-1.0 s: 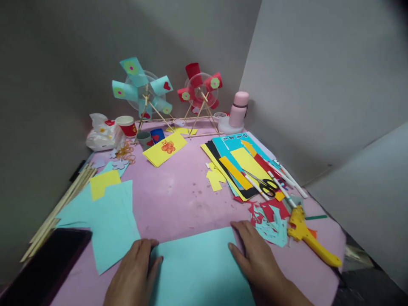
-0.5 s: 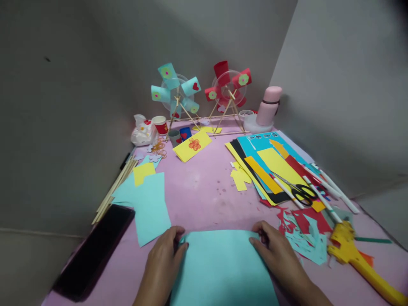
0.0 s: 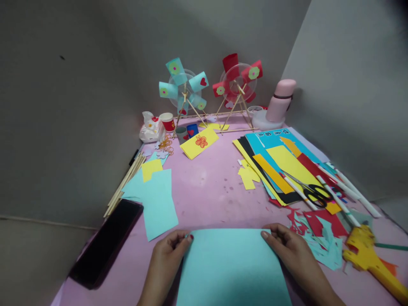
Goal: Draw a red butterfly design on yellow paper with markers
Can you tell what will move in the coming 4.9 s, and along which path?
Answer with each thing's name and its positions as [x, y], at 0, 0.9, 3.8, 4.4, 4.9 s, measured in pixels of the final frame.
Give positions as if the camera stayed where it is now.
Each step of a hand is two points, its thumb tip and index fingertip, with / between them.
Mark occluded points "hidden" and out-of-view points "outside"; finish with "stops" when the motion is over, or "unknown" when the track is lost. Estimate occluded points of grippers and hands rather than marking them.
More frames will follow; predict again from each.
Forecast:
light blue paper sheet: [231, 270] [233, 272] [231, 262] [233, 276] [233, 277]
left hand: [191, 235]/[191, 242] [191, 238]/[184, 256] [188, 233]/[186, 243] [190, 240]/[186, 253] [190, 241]/[187, 253]
right hand: [263, 232]/[262, 236] [266, 231]/[272, 248] [267, 228]/[269, 235] [266, 233]/[268, 241] [266, 234]/[267, 240]

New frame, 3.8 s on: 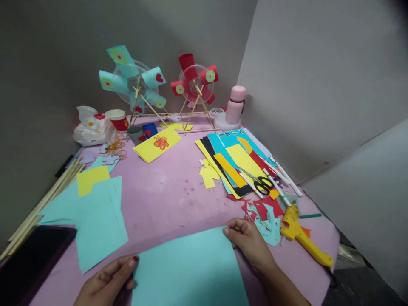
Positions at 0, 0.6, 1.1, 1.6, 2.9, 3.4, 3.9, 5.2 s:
light blue paper sheet: [188, 274] [189, 288] [189, 290] [189, 291] [190, 276] [191, 286] [191, 289] [190, 275]
left hand: [139, 254]/[139, 267] [139, 263]/[136, 279] [139, 264]/[137, 279] [141, 265]/[141, 273] [139, 262]/[136, 265] [141, 261]/[139, 272] [139, 263]/[139, 274] unknown

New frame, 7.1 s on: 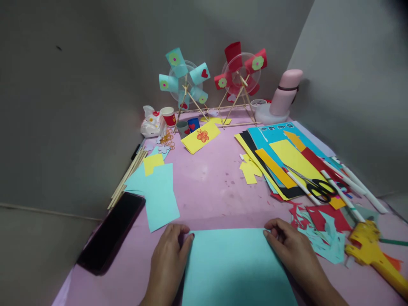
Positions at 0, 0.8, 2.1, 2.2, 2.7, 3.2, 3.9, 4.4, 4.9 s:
light blue paper sheet: [233, 270] [234, 269] [235, 266] [238, 265] [239, 258] [238, 255] [234, 257] [233, 265] [232, 273]
left hand: [190, 234]/[189, 233] [191, 232]/[191, 226] [192, 235]/[196, 221] [195, 239]/[208, 225] [220, 250]/[230, 233] [231, 286]/[237, 239] [229, 289]/[233, 239] outside/[236, 251] outside/[236, 252]
right hand: [267, 232]/[266, 232] [267, 232]/[266, 233] [267, 230]/[266, 231] [268, 229]/[265, 231] [268, 228]/[265, 226] [270, 237]/[261, 231] [234, 276]/[244, 229] [242, 270]/[253, 230] [236, 297]/[233, 251]

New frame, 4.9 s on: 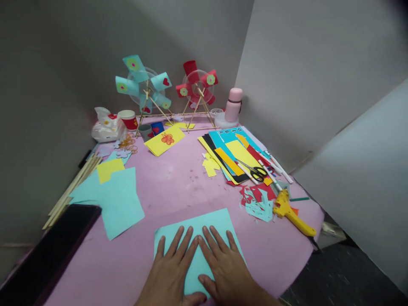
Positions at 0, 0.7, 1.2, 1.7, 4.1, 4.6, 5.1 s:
light blue paper sheet: [198, 258] [197, 257] [201, 254] [176, 252] hidden hidden [183, 168]
right hand: [202, 279]/[197, 239] [221, 280]/[214, 250] [207, 286]/[200, 279] [227, 221]/[238, 235] unknown

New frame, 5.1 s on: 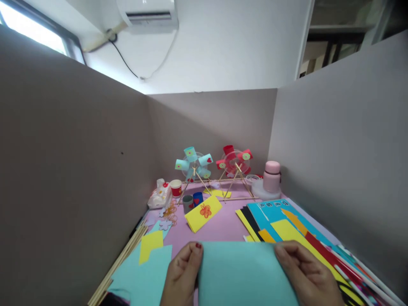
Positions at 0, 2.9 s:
left hand: [207, 248]/[205, 260] [188, 240]/[187, 236]
right hand: [274, 246]/[274, 256] [278, 232]/[276, 240]

